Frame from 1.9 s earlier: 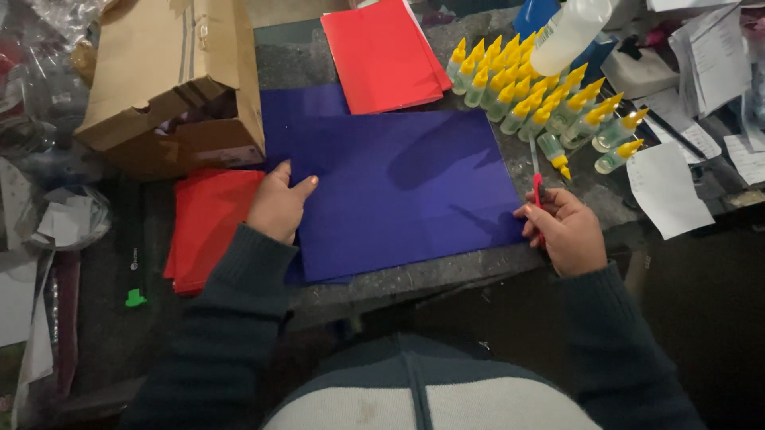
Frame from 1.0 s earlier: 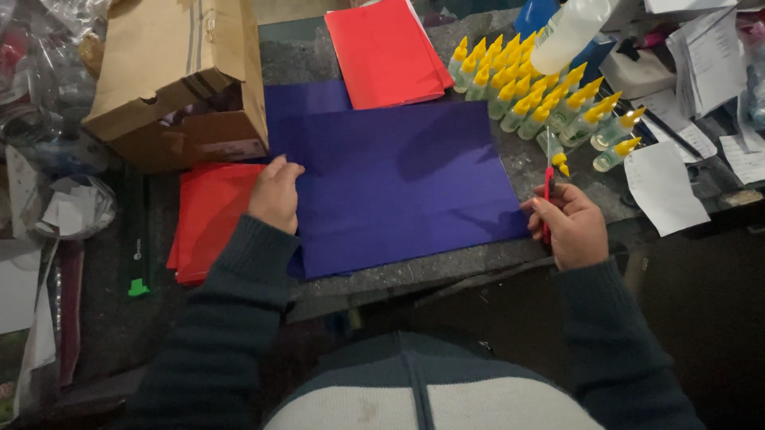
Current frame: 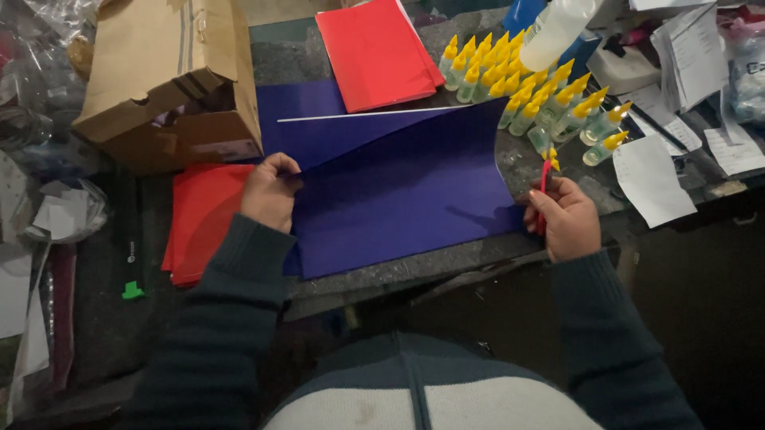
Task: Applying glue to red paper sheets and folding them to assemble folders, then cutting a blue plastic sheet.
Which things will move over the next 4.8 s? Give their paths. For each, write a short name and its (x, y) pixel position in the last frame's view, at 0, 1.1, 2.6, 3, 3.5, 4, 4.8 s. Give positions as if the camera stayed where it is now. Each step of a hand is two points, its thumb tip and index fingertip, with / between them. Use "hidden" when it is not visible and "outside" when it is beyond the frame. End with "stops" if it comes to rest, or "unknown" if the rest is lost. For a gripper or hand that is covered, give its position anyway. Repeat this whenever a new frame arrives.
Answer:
folded stack of glossy blue sheets: (402, 193) (380, 194) stops
red utility knife: (545, 179) (515, 174) (509, 181) stops
left hand: (303, 183)/(298, 174) (263, 165)/(262, 176) (272, 181)/(262, 173) (273, 179)/(265, 172) (272, 180)/(262, 173) (267, 179)/(259, 174) (272, 182)/(262, 173)
right hand: (535, 194)/(533, 186) (521, 191)/(524, 173) (518, 193)/(516, 175) stops

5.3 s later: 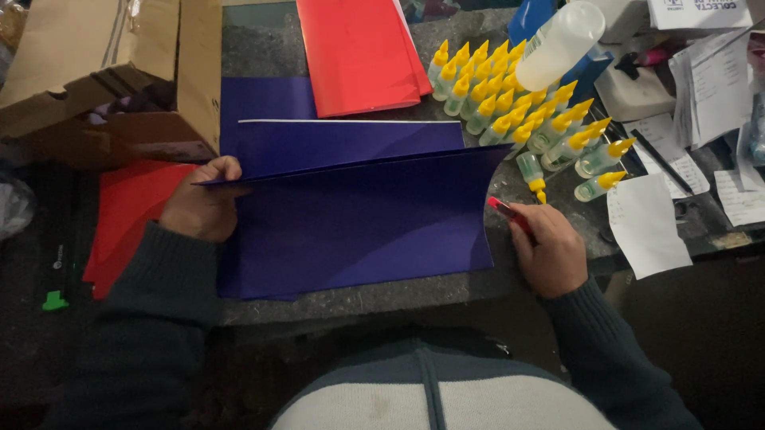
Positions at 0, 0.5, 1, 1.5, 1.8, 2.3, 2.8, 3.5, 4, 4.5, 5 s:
left hand: (245, 186)/(233, 180) (242, 182)/(234, 178) (228, 170)/(226, 180) (241, 189)/(228, 185) (255, 191)/(264, 156) (251, 198)/(235, 192) (254, 189)/(249, 176) (255, 174)/(265, 158) (246, 164)/(261, 163) (250, 165)/(261, 163) (252, 168)/(260, 161)

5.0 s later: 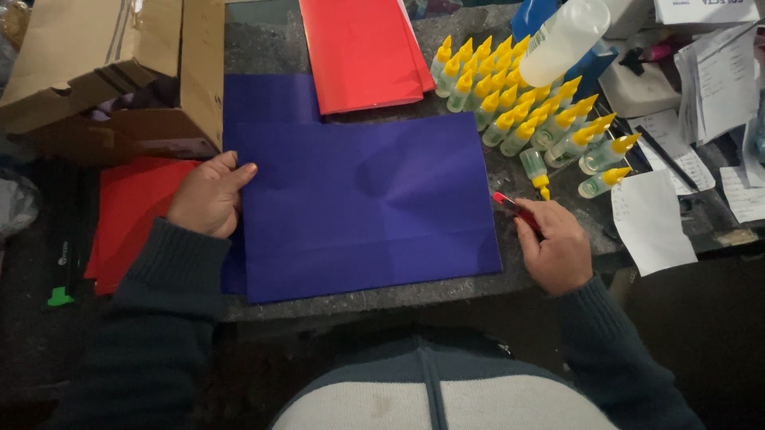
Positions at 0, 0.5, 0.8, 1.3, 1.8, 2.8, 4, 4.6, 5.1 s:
left hand: (252, 165)/(260, 159) (255, 168)/(259, 159) (252, 164)/(259, 159) (254, 165)/(260, 160) (258, 168)/(261, 139) (259, 170)/(264, 155) (259, 169)/(263, 147) (262, 170)/(258, 138) (261, 171)/(242, 139)

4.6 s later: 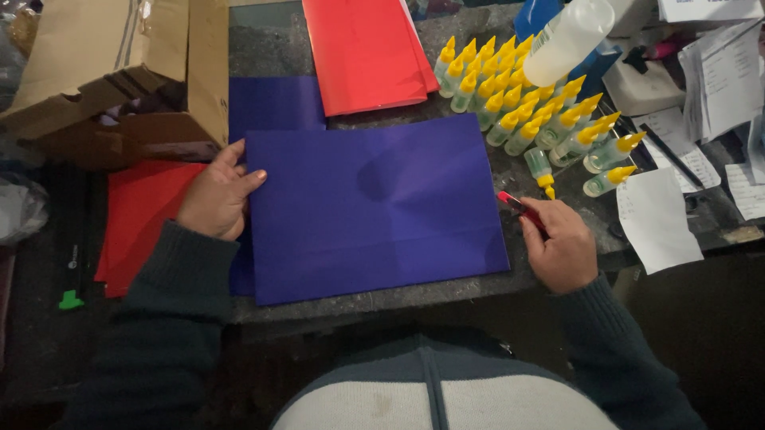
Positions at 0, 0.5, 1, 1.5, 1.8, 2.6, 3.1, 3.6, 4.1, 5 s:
red utility knife: (513, 202) (514, 202) (514, 210) (530, 210) (553, 197) (524, 189) (513, 193) (515, 193) (517, 191) (557, 179)
left hand: (264, 172)/(260, 140) (263, 172)/(245, 141) (270, 178)/(268, 151) (262, 174)/(261, 147) (260, 172)/(261, 148) (266, 174)/(264, 146) (258, 170)/(260, 137) (263, 173)/(255, 134) (273, 177)/(257, 126) (276, 207)/(282, 186)
right hand: (524, 220)/(526, 199) (525, 220)/(526, 200) (522, 226)/(524, 206) (541, 226)/(542, 209) (561, 218)/(563, 200) (499, 201)/(502, 184) (489, 205)/(495, 186) (489, 204)/(498, 185) (491, 204)/(497, 184) (521, 179)/(528, 168)

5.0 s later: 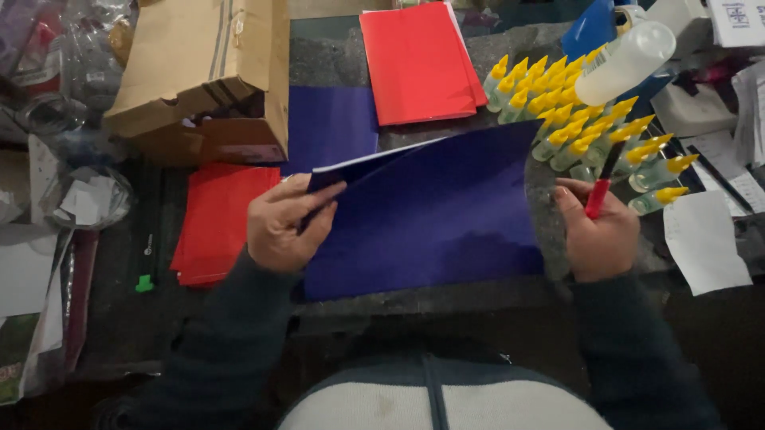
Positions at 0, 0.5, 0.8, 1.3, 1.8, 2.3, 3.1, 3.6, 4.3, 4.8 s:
folded stack of glossy blue sheets: (424, 215) (409, 228) (407, 228) (417, 188) (401, 124) (411, 104) (411, 122) (406, 135) stops
red utility knife: (600, 191) (484, 187) (471, 191) (501, 226) (512, 290) (472, 293) (460, 292) (595, 241) (595, 244) (605, 252)
left hand: (330, 204)/(337, 185) (341, 227)/(359, 206) (342, 232)/(360, 204) (323, 179)/(337, 158) (254, 15)/outside outside (316, 51)/outside (444, 188)/(419, 133) (472, 274)/(457, 202) (467, 258)/(451, 225)
right hand: (562, 190)/(569, 179) (452, 197)/(447, 166) (439, 195)/(436, 181) (459, 223)/(457, 215) (475, 266)/(473, 252) (463, 283)/(450, 262) (450, 302)/(432, 258) (571, 258)/(571, 240) (596, 262)/(607, 251) (606, 270)/(618, 258)

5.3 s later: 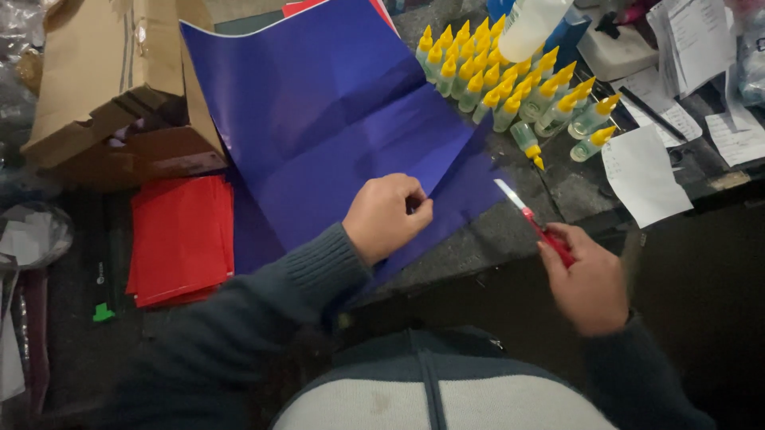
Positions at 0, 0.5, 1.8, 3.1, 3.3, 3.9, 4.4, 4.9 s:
folded stack of glossy blue sheets: (337, 135) (336, 143) (317, 159) (323, 152) (325, 152) stops
red utility knife: (538, 227) (462, 247) (342, 344) (334, 356) (332, 355) (326, 349) (316, 340) (326, 332)
left hand: (431, 206)/(419, 207) (441, 205)/(429, 203) (344, 281)/(369, 270) (346, 286)/(377, 266) (348, 285)/(378, 264) (348, 284)/(377, 262) (350, 286)/(381, 262) (272, 212)/(304, 199)
right hand: (544, 244)/(554, 225) (482, 270)/(483, 247) (355, 374)/(348, 345) (335, 381)/(333, 352) (329, 376)/(328, 350) (324, 374)/(323, 348) (313, 356)/(312, 332) (326, 352)/(325, 329)

